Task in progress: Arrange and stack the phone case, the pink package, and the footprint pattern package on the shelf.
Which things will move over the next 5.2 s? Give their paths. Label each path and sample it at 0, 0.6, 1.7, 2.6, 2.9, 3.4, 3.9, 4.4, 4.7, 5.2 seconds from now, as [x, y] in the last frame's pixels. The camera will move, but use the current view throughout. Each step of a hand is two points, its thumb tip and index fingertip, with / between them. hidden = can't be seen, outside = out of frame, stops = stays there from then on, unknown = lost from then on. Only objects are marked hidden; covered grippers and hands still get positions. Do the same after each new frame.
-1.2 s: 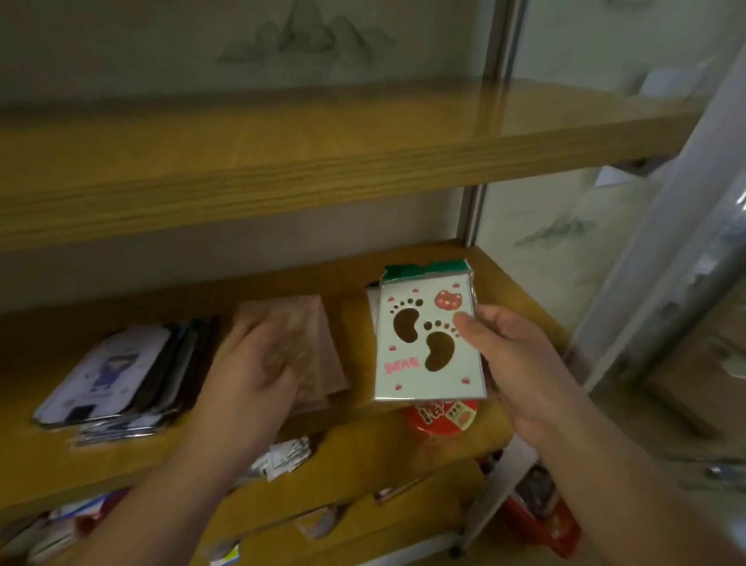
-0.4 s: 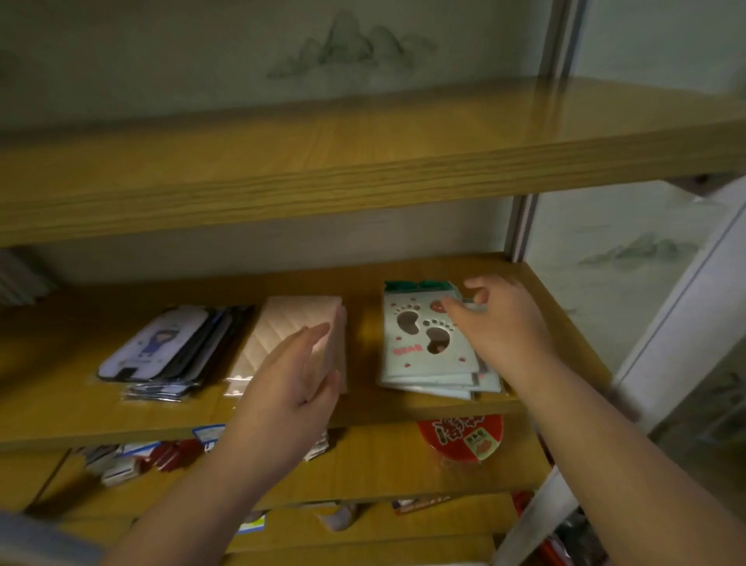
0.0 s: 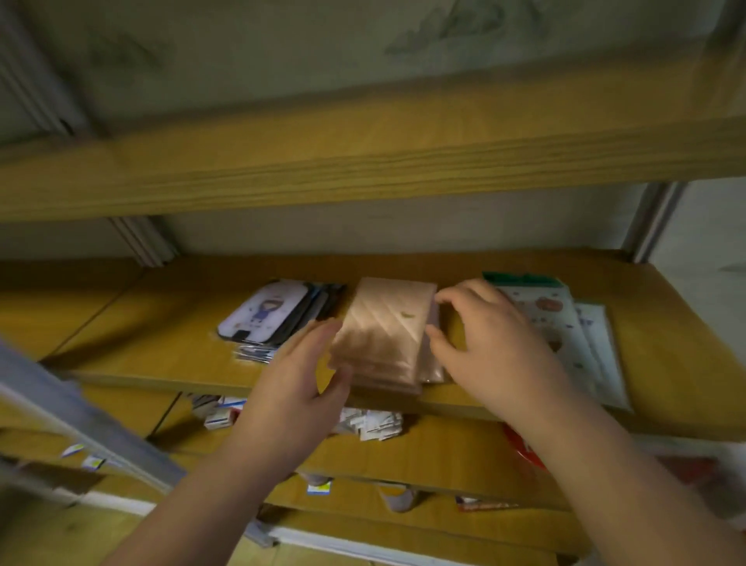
stack of cartoon phone cases: [275, 317] [275, 317] [257, 315] [258, 298] [261, 312] [250, 312] stops
stack of pink quilted packages: [387, 330] [387, 330] [387, 330] [387, 330] [387, 330] [382, 331] [387, 329] [385, 281] [380, 302] [383, 304]
left hand: [351, 363]/[340, 312] [200, 303]/[212, 288] [220, 316]/[235, 300] [228, 296]/[233, 299] [238, 302]/[239, 295] [348, 342]/[346, 310] [361, 313]/[365, 320] [371, 312]/[353, 269] [371, 342]/[344, 287] [367, 341]/[345, 286]
right hand: [428, 325]/[434, 295] [254, 311]/[288, 286] [233, 312]/[257, 297] [232, 294]/[251, 291] [236, 291]/[265, 308] [373, 313]/[416, 304] [389, 332]/[404, 320] [378, 312]/[397, 274] [384, 322]/[395, 285] [379, 327]/[401, 291]

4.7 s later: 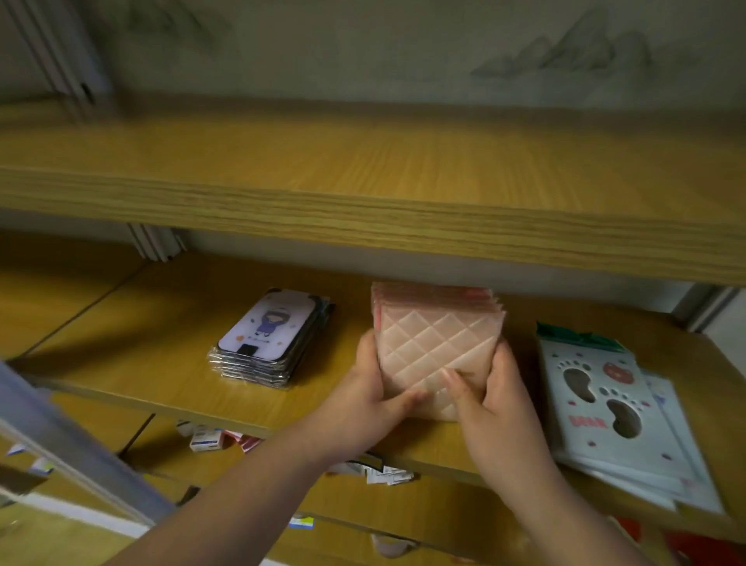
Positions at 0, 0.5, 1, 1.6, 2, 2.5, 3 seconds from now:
stack of pink quilted packages: [436, 348] [438, 350] [420, 357] stops
stack of footprint pattern packages: [608, 406] [608, 406] [608, 406] [605, 404] [634, 409] [685, 391] [667, 393]
left hand: [423, 394]/[396, 325] [416, 390]/[393, 322] [415, 357]/[386, 329] [642, 440]/[620, 391] [661, 398]/[625, 387] [688, 422]/[663, 350] [697, 431]/[665, 397]
right hand: [441, 373]/[459, 333] [437, 380]/[464, 339] [425, 335]/[438, 339] [643, 421]/[651, 399] [662, 430]/[692, 404] [733, 422]/outside [703, 411]/[697, 399]

